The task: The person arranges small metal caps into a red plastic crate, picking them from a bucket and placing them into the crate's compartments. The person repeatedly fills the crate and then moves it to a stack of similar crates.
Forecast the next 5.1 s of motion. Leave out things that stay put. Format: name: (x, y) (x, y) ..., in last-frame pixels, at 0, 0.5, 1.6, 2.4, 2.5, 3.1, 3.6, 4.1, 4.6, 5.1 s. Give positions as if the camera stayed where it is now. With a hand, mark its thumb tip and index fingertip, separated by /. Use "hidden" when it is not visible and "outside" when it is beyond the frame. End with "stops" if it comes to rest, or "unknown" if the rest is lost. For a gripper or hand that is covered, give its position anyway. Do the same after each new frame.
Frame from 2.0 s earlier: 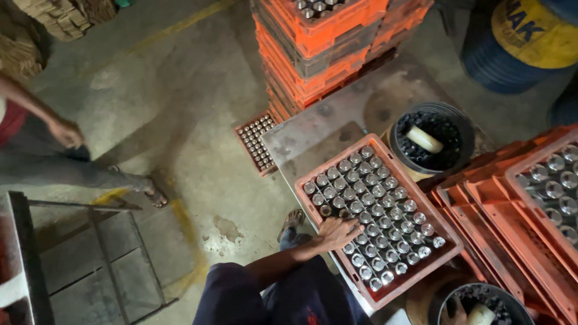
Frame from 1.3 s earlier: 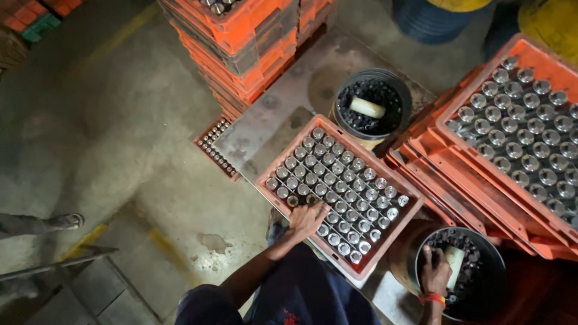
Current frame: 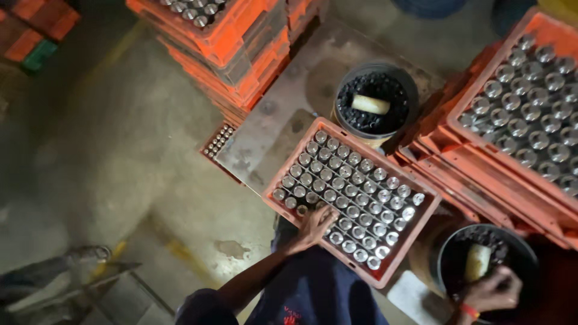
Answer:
handful of small dark metal caps: (504, 285) (354, 221) (304, 201) (332, 216) (333, 217) (328, 211) (318, 204) (329, 213) (319, 213) (321, 214)
left hand: (336, 213)/(336, 212) (349, 202)/(368, 210) (297, 184)/(316, 177) (325, 196)/(349, 197) (326, 197)/(349, 198) (324, 191)/(345, 191) (312, 186)/(334, 183) (326, 191)/(350, 193) (315, 196)/(337, 195) (319, 197)/(336, 200)
right hand: (505, 269)/(500, 268) (348, 208)/(348, 210) (358, 183)/(360, 179) (335, 223)/(344, 213) (339, 226)/(347, 216) (359, 209)/(366, 202) (370, 184)/(376, 182) (337, 228)/(344, 220) (365, 218)/(371, 213) (380, 189)/(384, 189)

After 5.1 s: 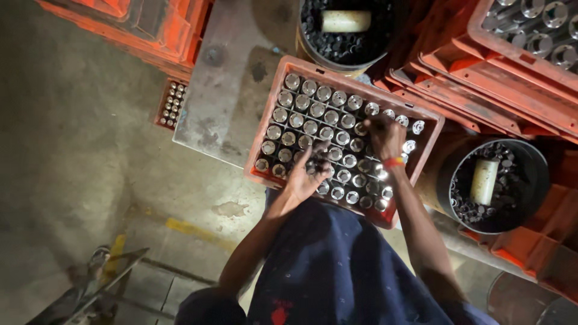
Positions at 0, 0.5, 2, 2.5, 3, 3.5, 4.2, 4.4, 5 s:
handful of small dark metal caps: (314, 164) (344, 177) (327, 175) (316, 183) (328, 182) (319, 176) (313, 177) (321, 179) (321, 185)
left hand: (308, 147)/(327, 144) (350, 160)/(359, 155) (331, 157)/(339, 164) (315, 166)/(327, 172) (325, 165)/(335, 166) (330, 165)/(340, 162) (317, 162)/(321, 164) (328, 161)/(336, 161) (324, 171)/(329, 173)
right hand: (371, 118)/(375, 116) (350, 176)/(353, 164) (401, 135)/(401, 134) (385, 155)/(376, 146) (398, 133)/(402, 127) (388, 130)/(387, 132) (397, 136)/(399, 131) (398, 134)/(402, 131) (405, 153)/(406, 150)

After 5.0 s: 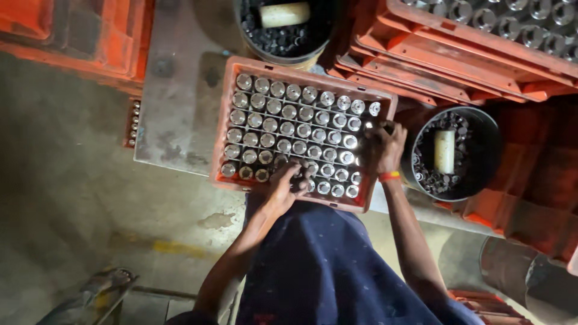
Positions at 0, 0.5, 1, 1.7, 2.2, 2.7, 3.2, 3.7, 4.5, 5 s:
handful of small dark metal caps: (296, 181) (303, 173) (284, 172) (292, 162) (281, 166) (305, 171) (285, 170) (302, 171) (293, 163) (306, 176)
left hand: (297, 167)/(302, 168) (310, 162)/(314, 159) (280, 156)/(288, 157) (295, 148)/(297, 144) (275, 147)/(284, 150) (300, 152)/(312, 147) (282, 154)/(286, 157) (304, 158)/(309, 146) (263, 141)/(306, 131) (284, 148)/(325, 148)
right hand: (372, 136)/(373, 132) (356, 145)/(355, 141) (317, 106)/(320, 103) (303, 161)/(299, 149) (321, 84)/(328, 84) (309, 174)/(309, 164) (336, 97)/(342, 96) (314, 165)/(310, 159) (356, 101)/(361, 99) (352, 140)/(354, 136)

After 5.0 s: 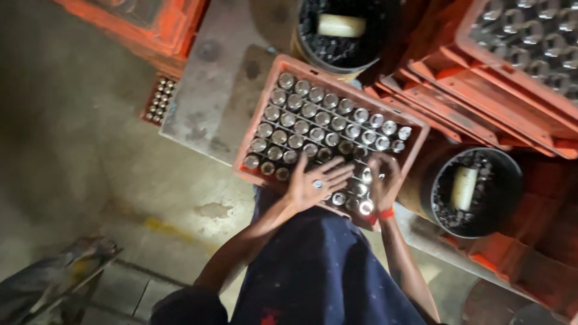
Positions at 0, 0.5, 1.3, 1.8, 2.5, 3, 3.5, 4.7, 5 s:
cream plastic cylinder: (463, 188) (463, 188) (463, 188) (463, 188) (457, 187) (462, 200) (416, 208) (404, 200) (398, 198)
left hand: (302, 152)/(342, 161) (294, 144)/(337, 147) (305, 148)/(345, 151) (282, 150)/(319, 147) (265, 105)/(254, 106) (253, 97)/(238, 106) (267, 95)/(246, 95) (273, 91)/(251, 87) (274, 90)/(252, 89)
right hand: (371, 159)/(374, 156) (391, 125)/(394, 119) (351, 173)/(357, 162) (403, 130)/(416, 126) (461, 182)/(482, 178) (460, 206)/(483, 181) (406, 206)/(441, 193) (389, 204)/(411, 193) (393, 196)/(415, 187)

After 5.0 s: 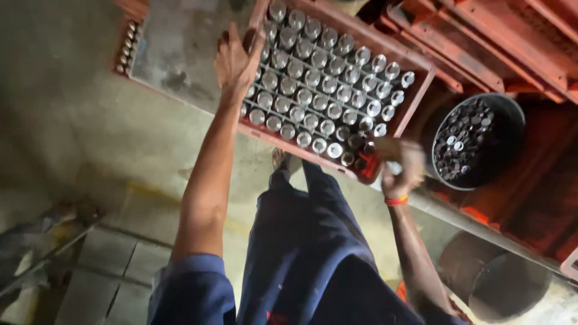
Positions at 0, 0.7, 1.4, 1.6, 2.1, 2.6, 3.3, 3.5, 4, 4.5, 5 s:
cream plastic cylinder: (396, 150) (423, 123) (397, 93) (436, 95) (448, 79) (450, 89) (389, 72) (405, 72) (397, 79) (378, 102) (362, 131)
left hand: (262, 30)/(236, 28) (261, 38)/(233, 26) (259, 43)/(229, 24) (259, 45)/(229, 27) (255, 45)/(226, 28) (253, 49)/(224, 31) (265, 54)/(245, 37) (266, 47)/(243, 31) (259, 36)/(234, 24) (260, 34)/(234, 21) (263, 34)/(238, 24)
right hand: (390, 150)/(413, 138) (404, 123)/(420, 113) (394, 94)/(414, 74) (423, 100)/(460, 86) (427, 80)/(466, 62) (441, 94)/(492, 86) (384, 80)/(410, 56) (388, 73)/(424, 58) (383, 88)/(408, 70) (374, 109)/(397, 87) (368, 133)/(386, 117)

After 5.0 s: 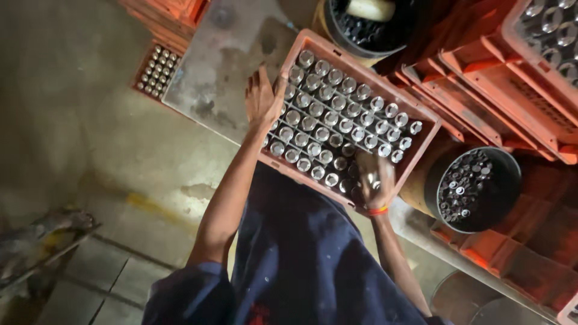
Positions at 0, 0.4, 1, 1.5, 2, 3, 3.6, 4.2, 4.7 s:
cream plastic cylinder: (370, 169) (386, 140) (375, 177) (357, 196) (354, 160) (353, 136) (376, 120) (394, 109) (392, 87)
left hand: (286, 74)/(264, 62) (296, 78)/(275, 74) (295, 79)/(279, 79) (295, 79)/(278, 80) (271, 119)/(247, 102) (255, 119)/(242, 109) (252, 120)/(240, 110) (253, 122)/(241, 111) (255, 124)/(244, 113)
right hand: (375, 170)/(393, 158) (378, 140)/(403, 127) (363, 181)/(384, 170) (354, 199)/(371, 184) (350, 170)/(366, 155) (345, 140)/(362, 124) (360, 127)/(386, 110) (377, 113)/(388, 103) (386, 88)/(413, 69)

